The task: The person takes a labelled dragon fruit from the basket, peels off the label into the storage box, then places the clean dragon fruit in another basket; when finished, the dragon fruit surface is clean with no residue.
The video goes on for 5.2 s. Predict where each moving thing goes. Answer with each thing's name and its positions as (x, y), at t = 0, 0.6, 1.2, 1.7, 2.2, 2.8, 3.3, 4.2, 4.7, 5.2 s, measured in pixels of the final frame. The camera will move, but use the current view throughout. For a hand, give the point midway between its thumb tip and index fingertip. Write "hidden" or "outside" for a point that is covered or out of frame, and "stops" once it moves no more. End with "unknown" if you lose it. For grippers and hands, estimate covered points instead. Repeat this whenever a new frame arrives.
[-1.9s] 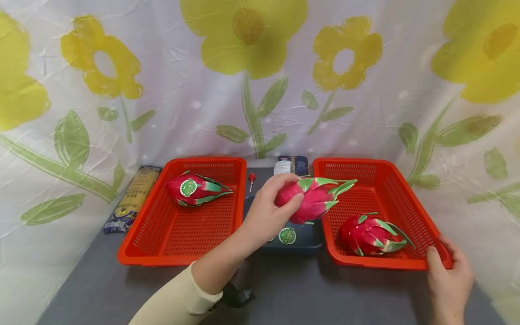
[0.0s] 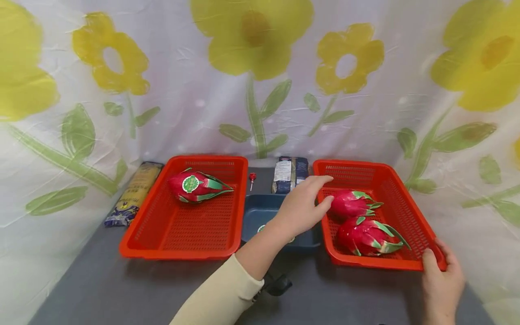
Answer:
red dragon fruit with green scales: (195, 187) (195, 187) (195, 187) (195, 187) (195, 187) (193, 186) (194, 189) (198, 182) (242, 225) (267, 276)
round green and white sticker label: (190, 184) (190, 184) (190, 184) (190, 184) (190, 184) (190, 184) (190, 190) (193, 175) (243, 219) (270, 273)
left hand: (325, 189) (201, 215) (130, 240) (130, 241) (129, 243) (128, 243) (129, 243) stops
right hand: (423, 242) (423, 241) (431, 246) (337, 215) (225, 187) (202, 184) (205, 194) (216, 185) (264, 228) (285, 273)

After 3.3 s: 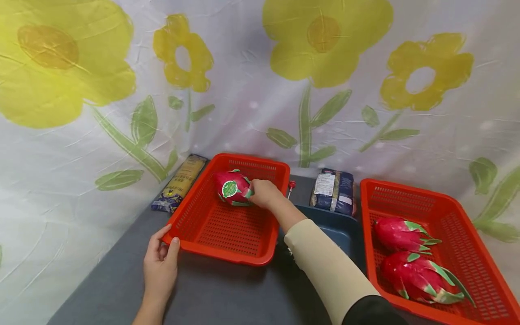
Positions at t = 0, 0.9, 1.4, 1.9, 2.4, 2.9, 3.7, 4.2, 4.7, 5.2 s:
red dragon fruit with green scales: (234, 188) (243, 184) (283, 237) (300, 296) (306, 297) (305, 297) (303, 295) (301, 296) stops
round green and white sticker label: (230, 189) (239, 177) (285, 232) (304, 294) (311, 291) (311, 292) (305, 288) (305, 289) (304, 282) (314, 230)
left hand: (171, 230) (171, 226) (171, 226) (171, 226) (174, 227) (250, 260) (287, 280) (285, 279) (283, 277) (281, 279)
right hand: (244, 195) (259, 190) (304, 245) (320, 297) (319, 293) (320, 291) (313, 282) (300, 277) (301, 268) (312, 229)

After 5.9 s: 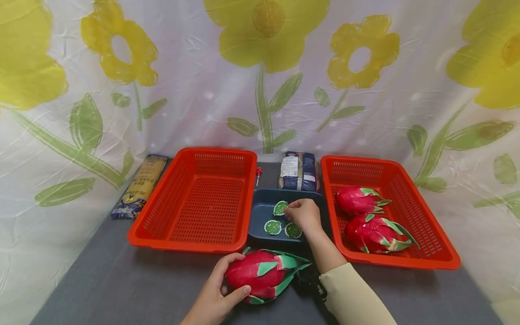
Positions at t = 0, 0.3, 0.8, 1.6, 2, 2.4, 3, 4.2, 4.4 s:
red dragon fruit with green scales: (261, 275) (260, 274) (260, 275) (262, 274) (264, 275) (267, 277) (269, 276) (318, 167) (337, 156)
left hand: (244, 267) (243, 267) (243, 267) (247, 268) (254, 269) (260, 276) (267, 275) (309, 153) (326, 144)
right hand: (280, 209) (280, 212) (282, 211) (292, 204) (335, 211) (397, 224) (451, 254) (442, 249) (441, 249)

